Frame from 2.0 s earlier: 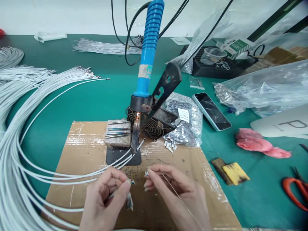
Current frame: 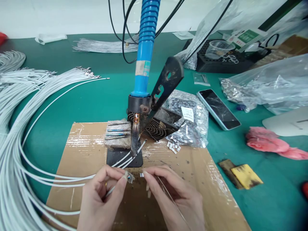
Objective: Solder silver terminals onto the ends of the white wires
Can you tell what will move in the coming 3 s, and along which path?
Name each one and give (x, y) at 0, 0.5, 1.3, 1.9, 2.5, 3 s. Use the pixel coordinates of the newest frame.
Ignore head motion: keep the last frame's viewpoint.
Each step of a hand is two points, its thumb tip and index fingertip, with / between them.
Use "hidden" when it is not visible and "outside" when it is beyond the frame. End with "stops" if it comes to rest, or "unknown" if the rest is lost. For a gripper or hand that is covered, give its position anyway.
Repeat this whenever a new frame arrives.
white wire with metal end: (114, 188) (106, 183) (110, 185) (114, 188) (116, 191) (117, 190)
thin solder wire: (172, 200) (162, 183) (189, 188) (201, 218) (181, 200) (174, 205)
small silver terminal: (141, 175) (135, 158) (155, 151) (156, 147) stops
small silver terminal: (162, 167) (162, 167) (162, 167) (168, 173) (145, 175) (134, 180)
left hand: (130, 174)/(124, 183) (120, 170)/(114, 177) (124, 176)/(118, 179) (128, 175)/(122, 181) (129, 177)/(127, 186) (137, 182)/(128, 187)
right hand: (145, 173)/(142, 175) (140, 161)/(139, 157) (166, 153)/(159, 151) (171, 173)/(167, 174) (147, 174)/(145, 177) (137, 175)/(134, 182)

